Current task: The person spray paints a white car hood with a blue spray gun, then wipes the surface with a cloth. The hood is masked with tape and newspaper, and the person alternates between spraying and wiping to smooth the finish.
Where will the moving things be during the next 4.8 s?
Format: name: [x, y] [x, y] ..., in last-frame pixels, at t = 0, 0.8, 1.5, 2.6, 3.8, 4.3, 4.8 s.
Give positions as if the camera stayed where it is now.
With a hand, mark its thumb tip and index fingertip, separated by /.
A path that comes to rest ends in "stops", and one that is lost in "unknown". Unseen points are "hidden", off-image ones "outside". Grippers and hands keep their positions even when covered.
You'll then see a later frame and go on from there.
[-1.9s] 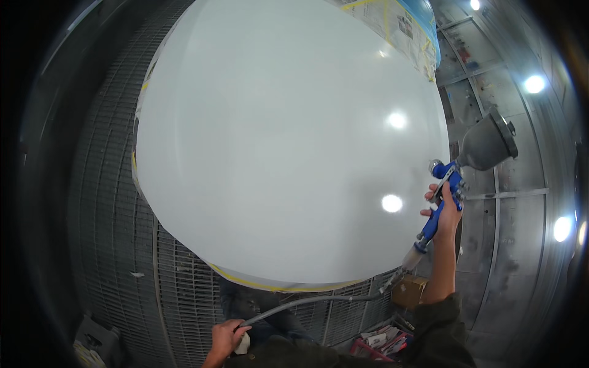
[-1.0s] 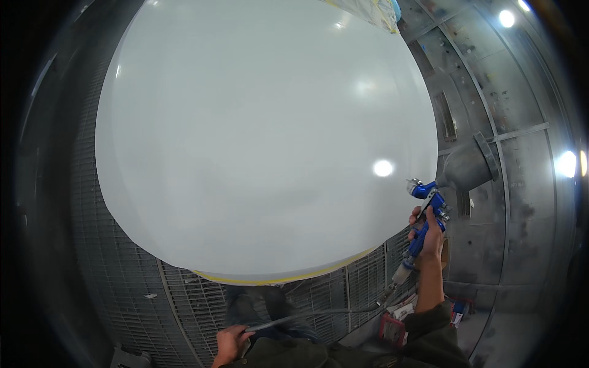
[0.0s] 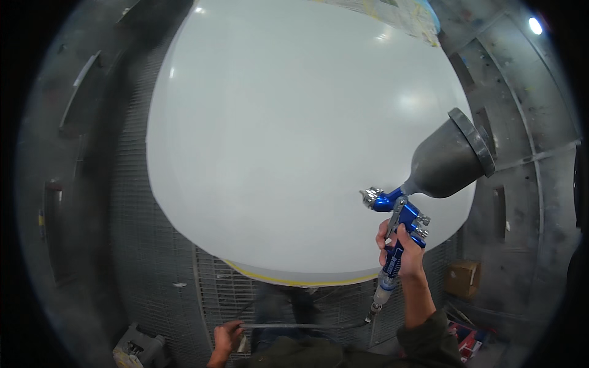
blue spray gun with grey cup: [405, 201] [424, 243] [415, 262] [346, 306] [394, 307] [456, 283] [480, 253]
grey air hose: [299, 326] [305, 326] [305, 342] [285, 356] [294, 352] [354, 334] [379, 318]
small white cloth: [242, 343] [246, 342] hidden [243, 367] [249, 359] [314, 349] [331, 345]
left hand: [241, 331]/[239, 324] [254, 329]/[250, 322] [256, 338]/[255, 332] [244, 357]/[242, 351] [255, 349]/[252, 343] [320, 338]/[316, 334] [352, 331]/[347, 326]
right hand: [401, 223]/[385, 229] [410, 262]/[402, 264] [409, 281]/[397, 285] [335, 328]/[328, 322] [387, 320]/[377, 318] [448, 293]/[444, 288] [473, 261]/[468, 259]

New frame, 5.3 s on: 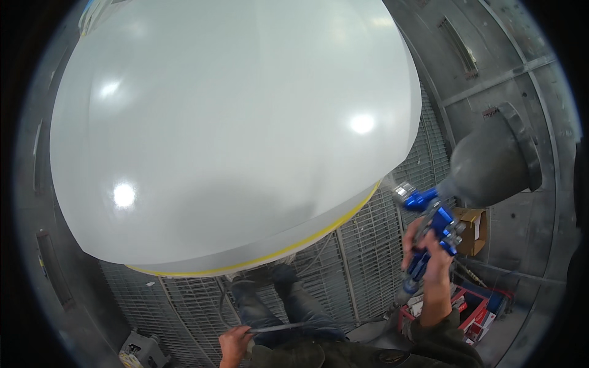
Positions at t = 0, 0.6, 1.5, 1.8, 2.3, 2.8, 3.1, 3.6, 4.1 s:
blue spray gun with grey cup: [442, 202] [416, 172] [417, 280] [455, 265] outside outside outside outside [124, 356]
grey air hose: [294, 326] [297, 325] [295, 339] [287, 319] [224, 360] [203, 357] [195, 358] [191, 340] [176, 330]
small white cloth: [249, 347] hidden hidden [237, 350] [188, 362] [177, 361] [168, 360] [162, 340] [154, 334]
left hand: [253, 335]/[247, 329] [253, 334]/[248, 328] [257, 340]/[254, 334] [242, 338]/[233, 333] [189, 353]/[186, 347] [176, 351]/[172, 346] [168, 350]/[164, 344] [163, 329]/[161, 324] [156, 322]/[152, 315]
right hand: [430, 231]/[416, 229] [417, 205]/[391, 204] [394, 307]/[381, 292] [438, 275]/[434, 271] outside/[196, 366] outside outside/[139, 367] outside outside/[151, 344]

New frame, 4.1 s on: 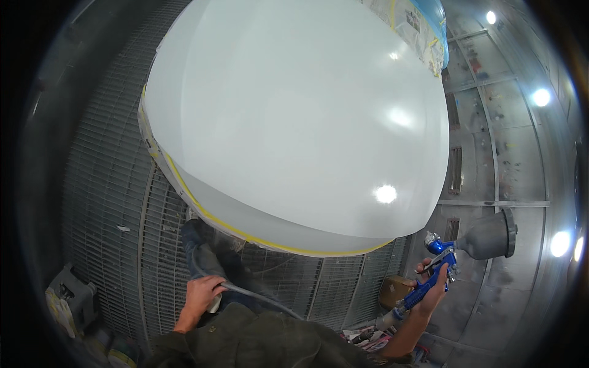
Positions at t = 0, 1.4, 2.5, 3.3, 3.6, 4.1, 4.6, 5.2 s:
blue spray gun with grey cup: [449, 256] [429, 289] [393, 282] [389, 289] [404, 290] [409, 310] [402, 349] [422, 320]
grey air hose: [267, 300] [229, 276] [245, 292] [266, 303] [267, 304] [255, 312] [268, 337] [301, 336]
small white cloth: [214, 305] [175, 258] hidden hidden hidden hidden hidden hidden
left hand: [226, 291]/[223, 281] [189, 250]/[192, 244] [208, 291]/[207, 283] [234, 301]/[233, 293] [235, 303]/[233, 296] [213, 324]/[210, 318] [233, 340]/[238, 336] [286, 344]/[281, 340]
right hand: [450, 266]/[430, 261] [428, 299]/[400, 288] [387, 293]/[377, 282] [383, 301]/[370, 290] [399, 301]/[387, 291] [401, 318]/[389, 311] [400, 356]/[390, 349] [422, 325]/[412, 319]

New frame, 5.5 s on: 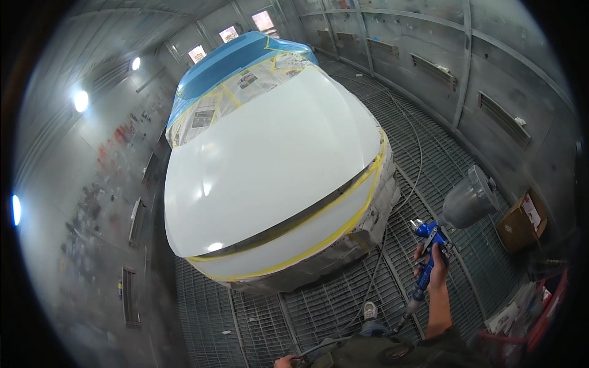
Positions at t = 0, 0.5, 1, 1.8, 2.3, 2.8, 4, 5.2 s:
blue spray gun with grey cup: [438, 234] [398, 212] [265, 240] [279, 224] [292, 195] [295, 197] [277, 200] [301, 209]
grey air hose: [327, 344] [324, 337] [304, 340] [288, 329] [274, 319] [292, 305] [261, 293] [264, 298]
left hand: [302, 357]/[301, 355] [299, 356]/[298, 354] [289, 358]/[288, 357] [264, 343]/[263, 342] [247, 332]/[247, 331] [232, 316]/[232, 316] [239, 306]/[240, 306] [241, 313]/[241, 313]
right hand: [436, 244]/[423, 244] [390, 226]/[386, 228] [265, 256]/[267, 255] [276, 234]/[278, 238] [288, 205]/[288, 213] [289, 207]/[288, 209] [270, 211]/[273, 209] [296, 215]/[298, 213]

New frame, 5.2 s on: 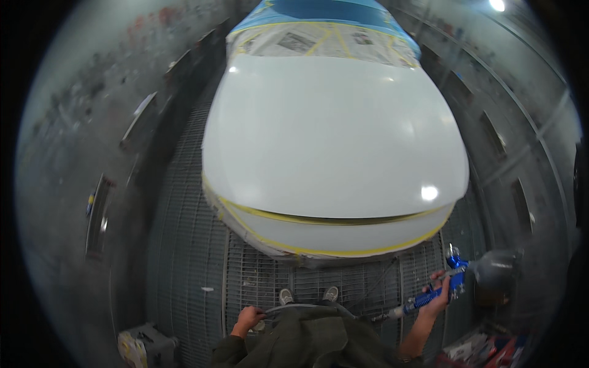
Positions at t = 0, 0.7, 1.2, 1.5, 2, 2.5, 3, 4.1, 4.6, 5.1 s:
blue spray gun with grey cup: [456, 274] [462, 265] [453, 260] [444, 260] [447, 270] [448, 283] [444, 301] [481, 274] [459, 265] [430, 267]
grey air hose: [299, 306] [294, 315] [294, 318] [296, 319] [294, 320] [293, 320] [300, 329] [334, 330] [328, 323] [315, 316]
small white cloth: [259, 326] [265, 333] [270, 339] [273, 342] [268, 338] [259, 336] [255, 337] [298, 349] hidden hidden
left hand: [264, 316]/[263, 314] [271, 327]/[268, 325] [273, 331]/[270, 329] [274, 334]/[270, 331] [270, 330]/[267, 327] [264, 328]/[262, 325] [264, 330]/[261, 326] [308, 336]/[304, 332] [300, 328]/[296, 325] [289, 319]/[286, 316]
right hand: [449, 277]/[445, 271] [450, 272]/[445, 265] [442, 268]/[433, 264] [430, 271]/[423, 265] [434, 279]/[424, 274] [434, 289]/[427, 283] [427, 309]/[422, 303] [472, 280]/[468, 278] [448, 275]/[445, 269] [418, 279]/[413, 273]

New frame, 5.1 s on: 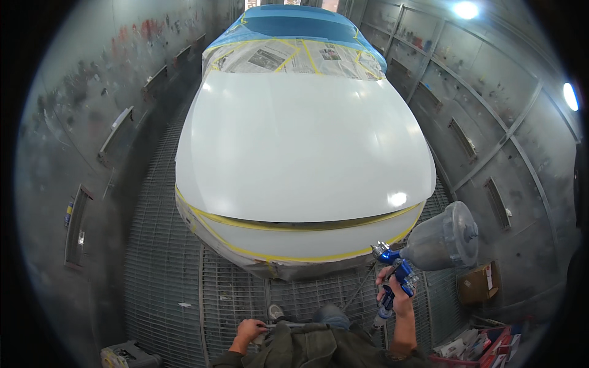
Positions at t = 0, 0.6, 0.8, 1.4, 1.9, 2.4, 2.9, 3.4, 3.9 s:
blue spray gun with grey cup: [403, 263] [406, 211] [415, 193] [435, 186] [461, 219] [473, 205] [476, 188] [474, 200] [475, 203]
grey air hose: [293, 325] [312, 314] [337, 309] [365, 312] [390, 328] [406, 316] [433, 288] [436, 294] [428, 299]
small white cloth: hidden [282, 338] hidden hidden hidden [405, 343] [431, 319] hidden hidden
left hand: [267, 329]/[263, 326] [288, 327]/[283, 325] [314, 327]/[309, 325] [353, 334]/[346, 333] [377, 349]/[370, 348] [401, 336]/[396, 336] [427, 309]/[421, 310] [432, 316]/[427, 316] [421, 321]/[415, 322]
right hand: [392, 276]/[386, 271] [400, 225]/[393, 223] [412, 205]/[405, 205] [435, 198]/[428, 199] [462, 229]/[453, 230] [473, 215]/[466, 215] [477, 198]/[472, 199] [476, 208]/[471, 208] [476, 210]/[471, 211]

